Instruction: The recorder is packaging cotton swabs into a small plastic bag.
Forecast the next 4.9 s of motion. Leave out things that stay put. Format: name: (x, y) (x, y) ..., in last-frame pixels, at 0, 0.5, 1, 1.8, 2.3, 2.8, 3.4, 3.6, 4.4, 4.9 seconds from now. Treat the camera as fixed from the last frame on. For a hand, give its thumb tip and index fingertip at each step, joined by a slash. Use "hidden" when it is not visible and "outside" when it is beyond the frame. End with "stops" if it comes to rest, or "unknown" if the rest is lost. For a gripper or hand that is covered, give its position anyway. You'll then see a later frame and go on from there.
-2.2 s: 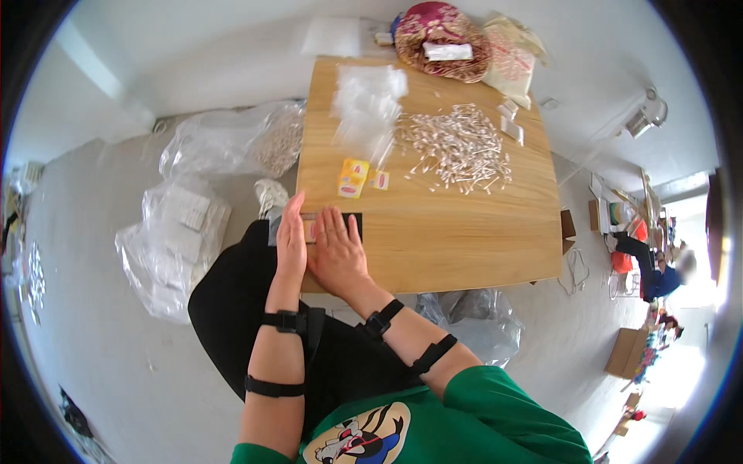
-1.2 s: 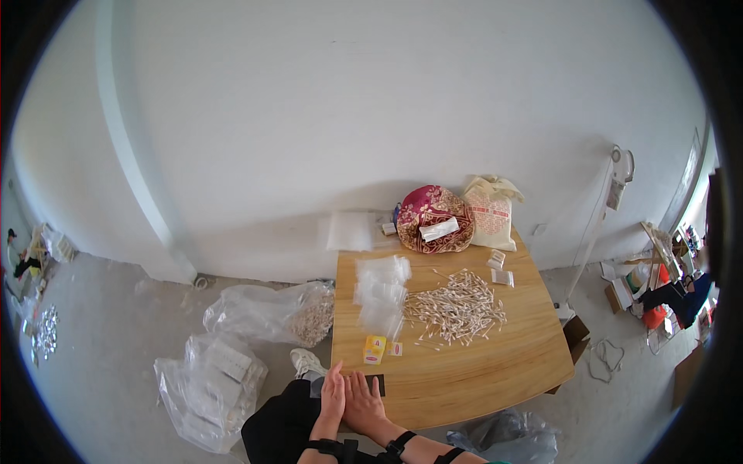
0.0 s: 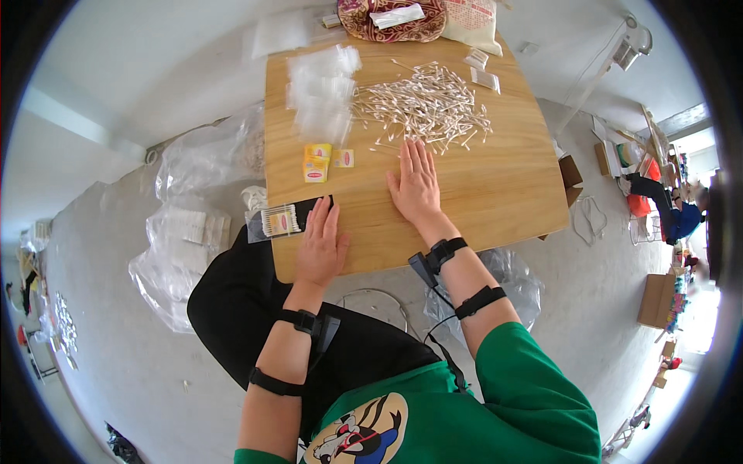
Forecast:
left hand: (347, 232)/(336, 205) (372, 220)/(363, 189) (372, 222)/(364, 198) (363, 218)/(355, 200) (364, 216)/(355, 196) (362, 218)/(351, 196) (367, 220)/(357, 193) (368, 218)/(359, 196) (364, 216)/(360, 208) (367, 216)/(362, 195)
right hand: (392, 172)/(406, 143) (382, 216)/(380, 191) (388, 164)/(393, 148) (398, 199)/(400, 195) (388, 195)/(390, 191) (389, 201)/(390, 199) (386, 196)/(389, 193) (396, 176)/(402, 173) (421, 163)/(427, 162) (389, 191)/(388, 185)

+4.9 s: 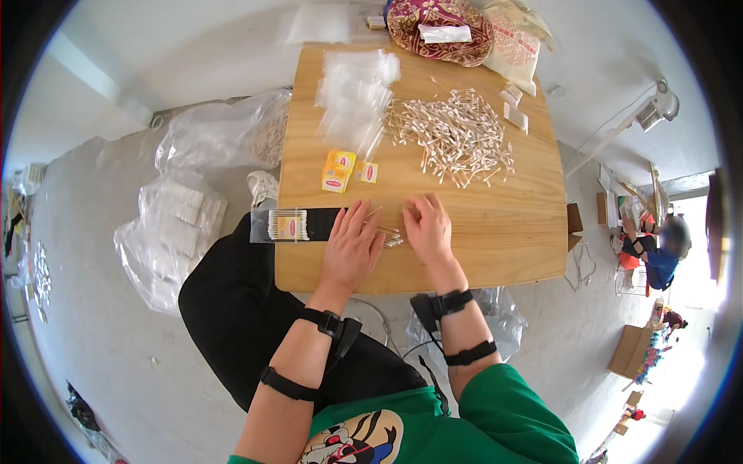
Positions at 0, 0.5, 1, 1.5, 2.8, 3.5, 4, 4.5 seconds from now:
left hand: (379, 235)/(378, 212) (373, 233)/(369, 222) (374, 233)/(371, 225) (371, 230)/(367, 213) (374, 232)/(369, 218) (377, 234)/(371, 213) stops
right hand: (404, 213)/(405, 206) (398, 218)/(399, 216) (419, 166)/(430, 166) (406, 213)/(410, 211) (421, 189)/(424, 187) (399, 210)/(400, 204) (424, 186)/(429, 185) (438, 179)/(443, 172)

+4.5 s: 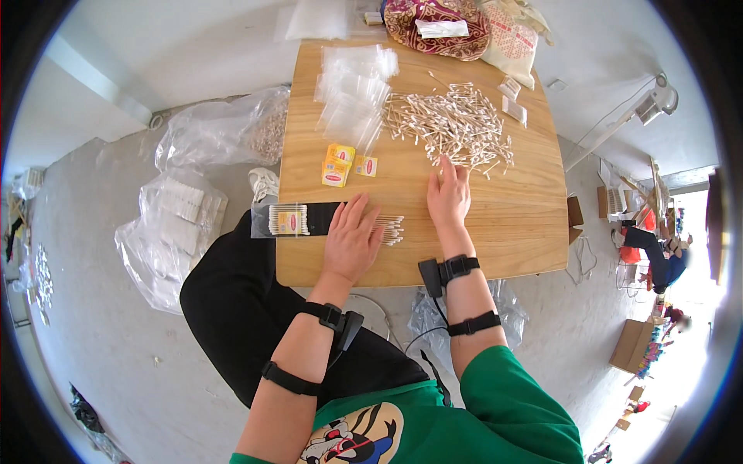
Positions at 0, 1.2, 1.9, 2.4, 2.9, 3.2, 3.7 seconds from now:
bunch of cotton swabs: (387, 229) (384, 230) (384, 227) (375, 228) (368, 229) (370, 228) hidden
left hand: (381, 227)/(375, 207) (377, 227)/(371, 210) (376, 229)/(370, 205) (351, 206)/(345, 181) (333, 204)/(338, 181) (363, 225)/(357, 194) unknown
right hand: (436, 173)/(441, 166) (428, 202)/(437, 191) (401, 208)/(401, 199) (408, 198)/(394, 184) (400, 197)/(384, 185) (417, 216)/(409, 204) (403, 250)/(393, 245)

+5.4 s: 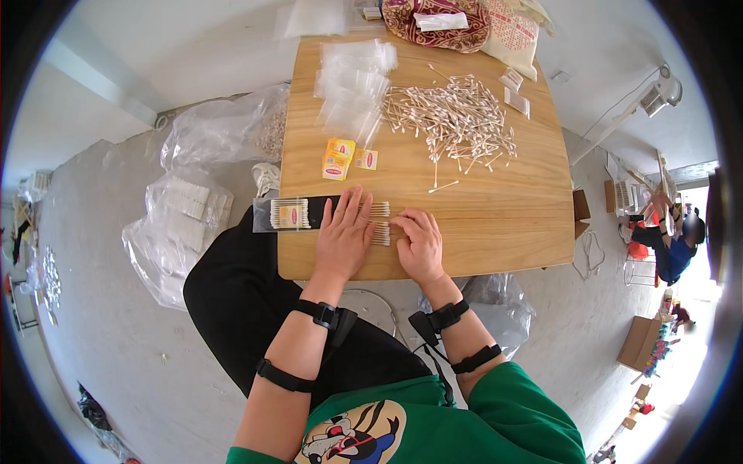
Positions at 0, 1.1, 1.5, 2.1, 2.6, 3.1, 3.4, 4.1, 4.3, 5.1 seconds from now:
small clear plastic bag with label and swabs: (282, 213) (282, 213) (282, 213) (291, 214) (298, 217) (296, 216) (285, 214) stops
bunch of cotton swabs: (374, 226) (380, 231) (376, 228) (366, 218) (331, 214) (322, 212) (315, 213) (295, 215) (290, 216) hidden
right hand: (405, 237)/(396, 218) (404, 197)/(405, 192) (380, 241)/(385, 209) (373, 234)/(377, 201) (341, 227)/(344, 193) (325, 226)/(327, 191) (332, 209)/(336, 178) (314, 204)/(321, 178) (304, 204)/(312, 179) (347, 199)/(346, 176)

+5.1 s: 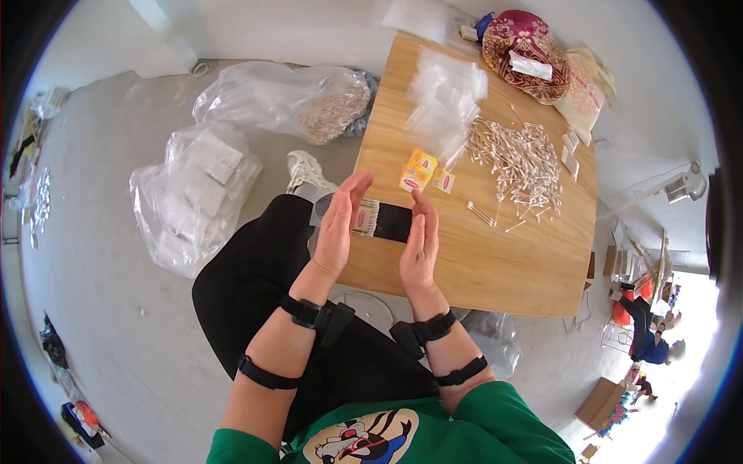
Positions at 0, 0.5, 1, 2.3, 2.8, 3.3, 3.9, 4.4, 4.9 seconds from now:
bunch of cotton swabs: (481, 213) (475, 212) (449, 242) (447, 251) stops
left hand: (340, 191)/(362, 173) (399, 234)/(406, 212) (431, 251)/(439, 223) (434, 256)/(441, 230) (436, 255)/(442, 228) (434, 255)/(438, 230) (436, 253)/(440, 225) (435, 252)/(436, 231) (432, 250)/(433, 236)
right hand: (419, 215)/(419, 191) (484, 226)/(491, 218) (457, 246)/(458, 244) (510, 228)/(512, 222) (486, 203)/(495, 204) (470, 232)/(476, 237) (475, 238)/(478, 240) (467, 235)/(473, 237) (463, 239)/(469, 241)

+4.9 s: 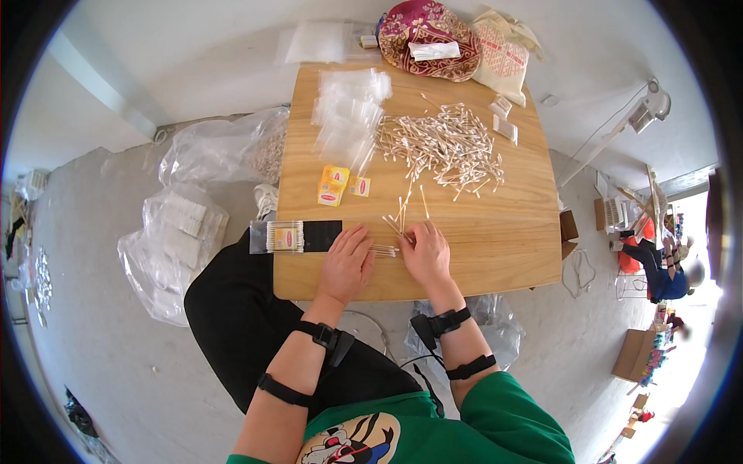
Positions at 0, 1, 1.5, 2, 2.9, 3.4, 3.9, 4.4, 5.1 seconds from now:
right hand: (405, 235)/(412, 235) (428, 225)/(430, 225) (432, 239)/(435, 239) (417, 237)/(420, 235) (394, 226)/(396, 225) (389, 216)/(392, 212) (397, 228)/(396, 223) (404, 231)/(406, 230) (429, 218)/(433, 216)

